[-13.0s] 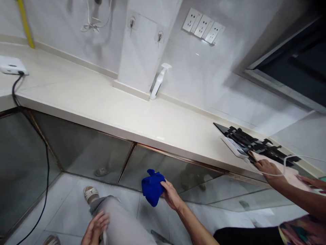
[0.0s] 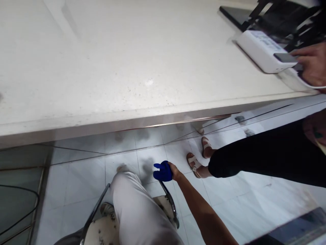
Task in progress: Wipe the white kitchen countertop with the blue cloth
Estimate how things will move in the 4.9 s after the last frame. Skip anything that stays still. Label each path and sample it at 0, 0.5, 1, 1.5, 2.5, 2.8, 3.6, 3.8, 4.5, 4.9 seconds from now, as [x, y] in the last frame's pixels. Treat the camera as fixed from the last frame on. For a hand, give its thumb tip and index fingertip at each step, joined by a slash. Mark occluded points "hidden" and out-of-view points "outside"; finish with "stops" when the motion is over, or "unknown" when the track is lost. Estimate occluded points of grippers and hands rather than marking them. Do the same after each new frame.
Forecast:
blue cloth: hidden hidden [172, 178] hidden [67, 86] [196, 72] [21, 22] outside outside outside

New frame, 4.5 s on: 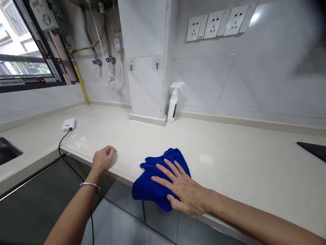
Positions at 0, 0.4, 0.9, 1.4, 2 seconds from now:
blue cloth: [160, 178] [162, 179] [159, 176] [155, 155] [157, 130]
right hand: [169, 199]/[152, 178] [171, 200]/[152, 179] [162, 195]/[151, 175] [153, 163]/[152, 150] [145, 130]/[153, 126]

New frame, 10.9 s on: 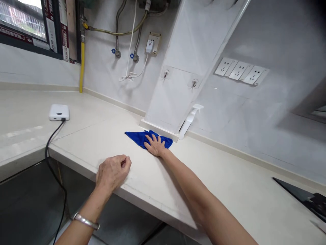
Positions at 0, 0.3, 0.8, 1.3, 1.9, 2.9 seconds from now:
blue cloth: [150, 140] [148, 140] [159, 169] [202, 203] [135, 149] [134, 148]
left hand: [127, 159]/[124, 169] [127, 158]/[124, 169] [126, 157]/[126, 166] [126, 157]/[126, 167] [125, 158]/[122, 169] [134, 164]/[130, 156]
right hand: [144, 143]/[147, 136] [141, 145]/[145, 137] [154, 184]/[152, 164] [207, 220]/[195, 193] [138, 157]/[133, 146] [152, 166]/[150, 155]

